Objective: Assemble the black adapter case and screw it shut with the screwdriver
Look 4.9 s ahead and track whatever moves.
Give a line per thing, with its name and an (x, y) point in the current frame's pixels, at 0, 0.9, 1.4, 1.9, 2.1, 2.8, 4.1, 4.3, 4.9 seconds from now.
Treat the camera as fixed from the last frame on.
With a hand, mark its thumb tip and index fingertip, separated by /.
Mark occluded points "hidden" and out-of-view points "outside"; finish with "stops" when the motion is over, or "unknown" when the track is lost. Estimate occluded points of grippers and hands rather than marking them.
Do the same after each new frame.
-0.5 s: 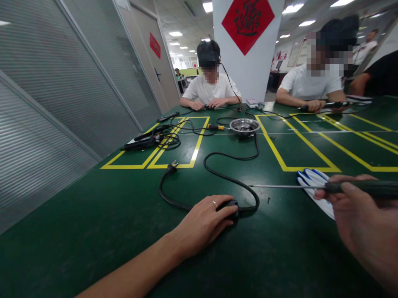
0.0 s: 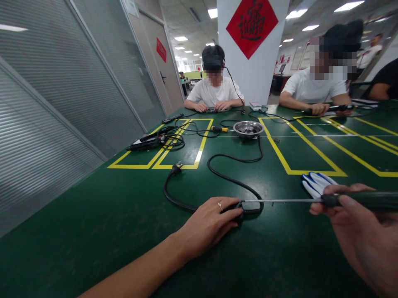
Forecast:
green-handled screwdriver: (330, 200) hidden hidden (299, 204) (288, 209) (286, 206) (322, 198) (331, 196) (323, 196)
black adapter case cover: (234, 207) (234, 212) (229, 209) (227, 212) (227, 212) (227, 211) (227, 210) (227, 210) (234, 210)
black adapter case base: (235, 215) (235, 221) (229, 218) (226, 221) (227, 221) (226, 221) (227, 220) (227, 219) (235, 220)
small black screw: (272, 204) (272, 204) (246, 204) (223, 205) (217, 213) (216, 208) hidden hidden hidden
left hand: (235, 224)/(246, 212) (238, 227)/(246, 205) (215, 211)/(223, 204) (206, 202)/(218, 208) (206, 203)/(219, 209) (210, 204)/(219, 211) (214, 211)/(220, 203) (219, 210)/(223, 203) (230, 223)/(243, 210)

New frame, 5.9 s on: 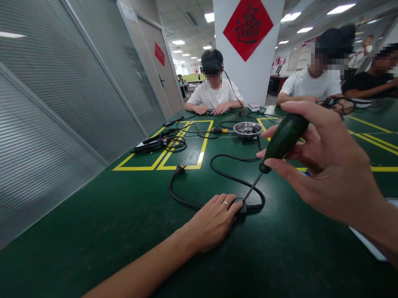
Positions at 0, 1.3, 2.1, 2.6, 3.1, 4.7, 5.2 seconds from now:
green-handled screwdriver: (271, 159) (266, 156) (266, 156) (266, 158) (271, 157) (215, 169) (214, 169)
left hand: (235, 217)/(245, 204) (237, 217)/(245, 206) (237, 216)/(245, 205) (237, 216)/(245, 205) (237, 217)/(245, 206) (229, 224)/(229, 205) (229, 222)/(228, 207)
right hand: (278, 166)/(292, 104) (273, 158)/(270, 112) (282, 157)/(276, 108) (271, 164)/(271, 112) (274, 159)/(275, 114) (225, 171)/(223, 126) (232, 172)/(221, 114)

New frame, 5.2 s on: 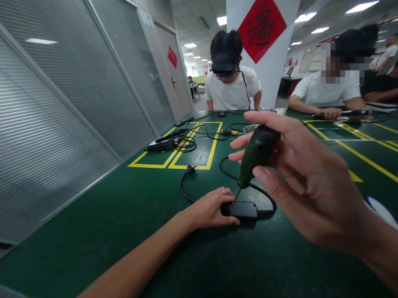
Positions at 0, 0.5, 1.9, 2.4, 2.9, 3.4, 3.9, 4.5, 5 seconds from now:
green-handled screwdriver: (248, 172) (343, 167) (313, 209) stops
black adapter case cover: (243, 209) (244, 210) (220, 189) (217, 190) (218, 189) (217, 191) (216, 191) (218, 193) (216, 190)
black adapter case base: (244, 218) (244, 220) (222, 196) (219, 197) (219, 196) (219, 199) (219, 198) (218, 200) (215, 197)
circuit board with black power cord: (243, 213) (245, 215) (221, 192) (219, 193) (219, 192) (219, 194) (218, 193) (218, 196) (212, 194)
left hand: (241, 224)/(239, 209) (249, 228)/(244, 203) (224, 197)/(226, 184) (218, 200)/(223, 185) (216, 197)/(217, 187) (219, 205)/(224, 178) (224, 200)/(228, 188) (203, 200)/(204, 195) (202, 200)/(203, 195)
right hand: (255, 176)/(251, 119) (364, 137)/(368, 100) (240, 201)/(236, 189) (241, 200)/(235, 189) (246, 196)/(235, 189) (246, 196)/(233, 189) (246, 196)/(233, 190) (226, 201)/(224, 182) (213, 197)/(211, 185)

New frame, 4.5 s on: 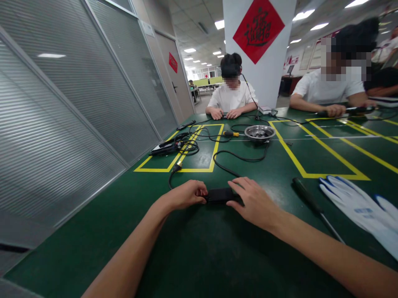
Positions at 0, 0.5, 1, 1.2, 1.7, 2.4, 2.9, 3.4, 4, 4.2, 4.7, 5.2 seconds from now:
black adapter case cover: (221, 195) (218, 192) (230, 183) (240, 186) (284, 184) (271, 185) (271, 185) (271, 185) (271, 185) (271, 185) (279, 196) (282, 193)
black adapter case base: (221, 202) (218, 199) (228, 199) (226, 201) (222, 204) (223, 199) (249, 224) (252, 227) (255, 230) (255, 230) (241, 212) (240, 215)
circuit board with black power cord: (221, 199) (214, 197) (222, 197) (222, 197) (222, 198) (213, 175) (236, 193) (255, 219) (256, 221) (257, 222) (242, 207) (244, 209)
left hand: (206, 202)/(207, 198) (206, 202)/(206, 198) (226, 195)/(227, 181) (237, 200)/(235, 188) (222, 204)/(222, 191) (217, 178)/(215, 172) (237, 201)/(236, 189) (251, 239)/(256, 211) (254, 235)/(264, 211) (252, 235)/(261, 210) (243, 216)/(250, 196) (250, 219)/(246, 188)
right hand: (229, 203)/(227, 184) (216, 199)/(214, 188) (238, 193)/(238, 174) (251, 188)/(248, 175) (280, 177)/(273, 174) (243, 205)/(233, 193) (263, 238)/(253, 224) (282, 223)/(266, 212) (278, 231)/(264, 219) (277, 223)/(265, 213) (289, 205)/(279, 200) (294, 206)/(291, 183)

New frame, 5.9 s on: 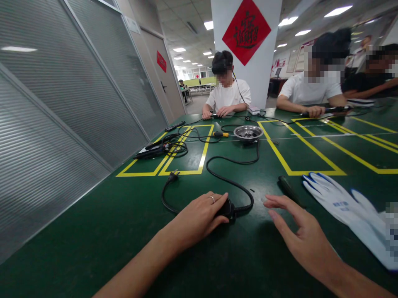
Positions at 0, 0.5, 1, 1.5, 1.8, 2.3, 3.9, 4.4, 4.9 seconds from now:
green-handled screwdriver: (290, 193) (290, 193) (297, 200) (313, 191) (324, 194) (319, 198) hidden (338, 210) (328, 220)
black adapter case cover: (225, 207) (228, 210) (227, 210) (230, 211) (232, 217) (232, 218) (232, 216) (229, 215) (232, 214)
black adapter case base: (229, 218) (230, 218) (228, 218) (231, 219) (234, 226) (235, 225) (235, 224) (230, 223) (233, 223)
circuit board with black power cord: (225, 213) (227, 214) (227, 213) (228, 215) (231, 221) (231, 221) (232, 220) (229, 218) (233, 218)
small black screw: hidden hidden (273, 202) (273, 202) (273, 202) (273, 202) (273, 202) (272, 201) (235, 212)
left hand: (227, 220)/(233, 196) (233, 223)/(237, 200) (238, 223)/(235, 188) (237, 224)/(235, 195) (238, 230)/(240, 206) (238, 229)/(241, 208) (238, 230)/(237, 207) (222, 212)/(225, 210) (224, 210)/(231, 208)
right hand: (275, 215)/(269, 199) (276, 215)/(269, 201) (288, 197)/(285, 184) (306, 179)/(306, 182) (318, 194)/(340, 185) (317, 199)/(339, 188) unknown

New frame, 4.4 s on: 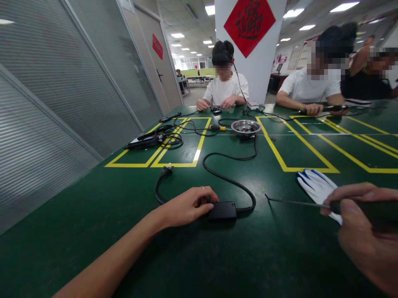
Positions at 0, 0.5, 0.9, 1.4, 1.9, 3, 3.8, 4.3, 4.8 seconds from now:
green-handled screwdriver: (335, 207) (323, 217) (291, 224) (280, 224) (289, 221) (322, 197) (295, 170) (263, 156) (260, 163)
black adapter case cover: (222, 209) (225, 209) (225, 209) (224, 209) (225, 209) (230, 208) (233, 206) stops
black adapter case base: (222, 218) (225, 217) (225, 218) (224, 219) (225, 219) (231, 216) (235, 214) stops
circuit board with black power cord: (222, 213) (225, 212) (225, 213) (224, 213) (225, 213) (229, 211) (232, 210) stops
small black screw: (267, 196) (228, 207) (213, 214) (212, 218) (214, 216) hidden hidden hidden hidden
left hand: (214, 206)/(218, 204) (217, 204)/(224, 203) (216, 204)/(224, 203) (213, 210)/(216, 214) (213, 216)/(215, 218) (230, 221)/(235, 193) (230, 219)/(241, 208) stops
right hand: (328, 210)/(365, 196) (334, 214)/(357, 203) (299, 223)/(317, 215) (287, 224)/(301, 215) (297, 221)/(311, 211) (329, 190)/(345, 174) (284, 175)/(302, 129) (274, 153)/(288, 95) (265, 157)/(265, 109)

